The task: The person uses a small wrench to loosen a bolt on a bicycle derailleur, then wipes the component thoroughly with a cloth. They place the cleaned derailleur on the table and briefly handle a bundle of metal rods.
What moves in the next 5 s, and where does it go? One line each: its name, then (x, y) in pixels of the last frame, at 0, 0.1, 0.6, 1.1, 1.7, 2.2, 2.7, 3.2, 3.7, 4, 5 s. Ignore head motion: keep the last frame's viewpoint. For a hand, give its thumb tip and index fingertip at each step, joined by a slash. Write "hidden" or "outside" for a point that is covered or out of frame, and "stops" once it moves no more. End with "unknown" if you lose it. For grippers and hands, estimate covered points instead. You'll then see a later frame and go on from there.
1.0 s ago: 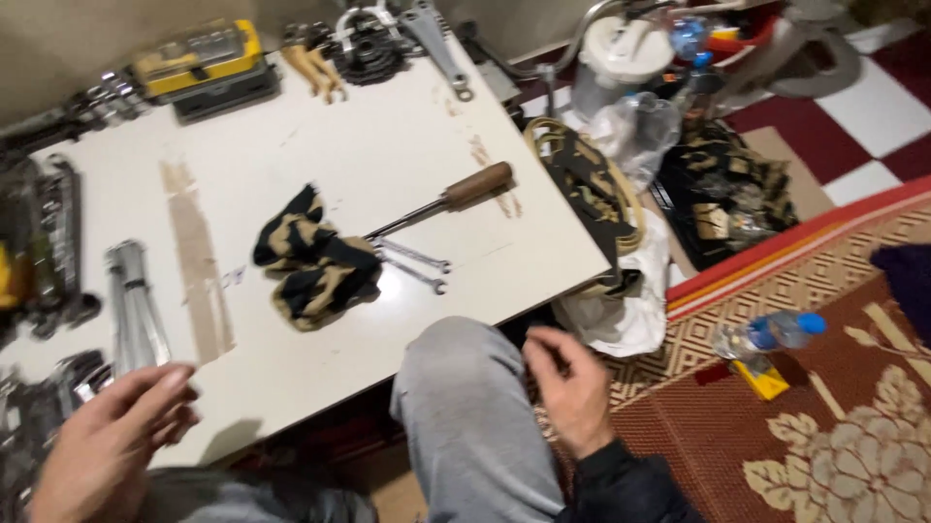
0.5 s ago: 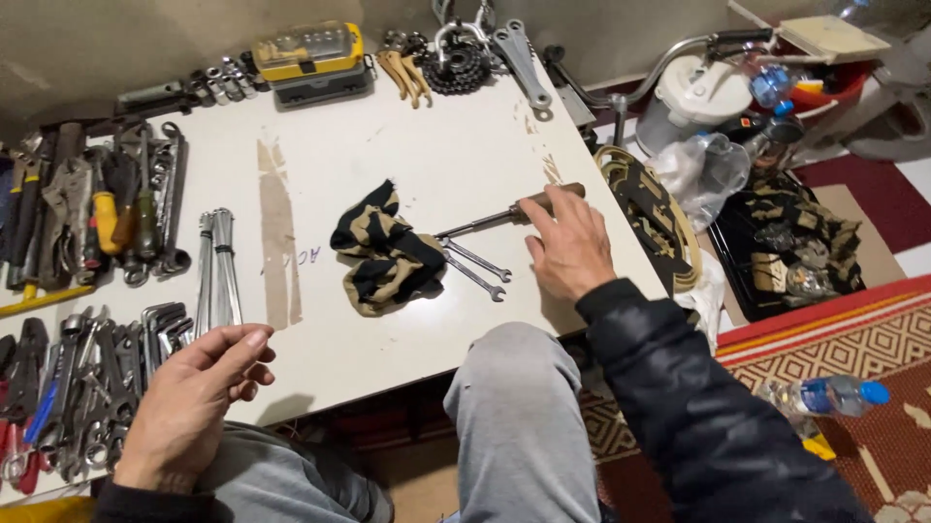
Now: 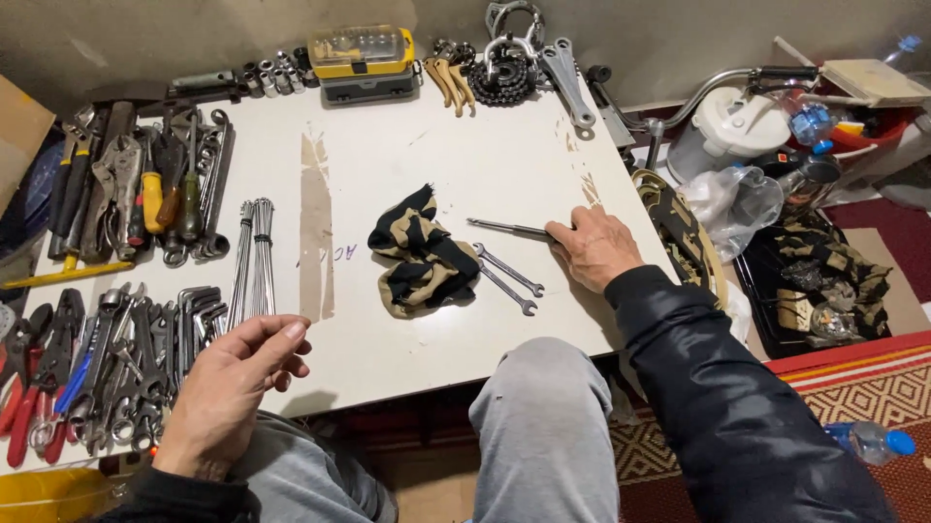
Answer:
wooden-handled screwdriver: (547, 235) (555, 235) (522, 261) (568, 221) (563, 227) (560, 224) (568, 233) stops
pair of small wrenches: (506, 279) (506, 279) (497, 263) (556, 220) (549, 212) (546, 206) (552, 213) stops
bundle of metal spokes: (255, 261) (255, 261) (255, 261) (255, 261) (236, 263) (251, 259) (265, 259) (274, 257) (269, 253) (256, 245) (258, 229)
left hand: (295, 332)/(309, 333) (297, 333)/(312, 333) (303, 332)/(319, 331) (307, 334)/(316, 331) (256, 305)/(234, 304) (280, 291)/(229, 282) (281, 295)/(252, 287) (295, 290)/(261, 285) (288, 286)/(259, 280) (275, 266)/(243, 260) (266, 256)/(245, 245)
right hand: (557, 242)/(555, 231) (562, 243)/(567, 238) (522, 286)/(533, 266) (571, 245)/(580, 238) (560, 242)/(574, 234) (552, 243)/(572, 207) (438, 309)/(428, 273) (442, 356)/(445, 320) (464, 345)/(466, 314) (474, 340)/(476, 315) (484, 330)/(474, 310)

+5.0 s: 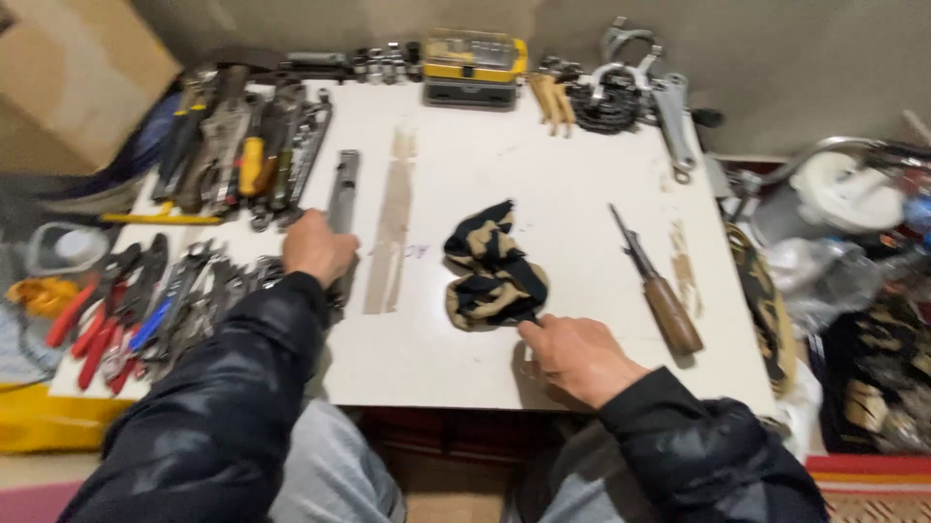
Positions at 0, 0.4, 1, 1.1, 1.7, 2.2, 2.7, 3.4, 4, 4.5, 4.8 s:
camouflage cloth: (493, 269) (493, 269) (493, 269) (493, 269) (493, 269) (493, 269) (493, 269) (446, 298) (415, 299) stops
bundle of metal spokes: (340, 215) (343, 218) (327, 200) (326, 197) (329, 213) stops
left hand: (343, 243)/(325, 227) (349, 241)/(320, 223) (329, 226)/(307, 218) (326, 225)/(306, 218) (464, 248)/(489, 222) outside (532, 324)/(548, 273) (440, 301)/(431, 291) (409, 313)/(401, 297) stops
right hand: (544, 362)/(537, 340) (530, 365)/(532, 339) (537, 357)/(537, 348) (534, 355)/(537, 348) (525, 346)/(532, 343) (523, 353)/(534, 339) (522, 345)/(531, 331) (551, 329)/(563, 327) (551, 336)/(556, 333) (542, 338)/(550, 335) (541, 342)/(550, 337)

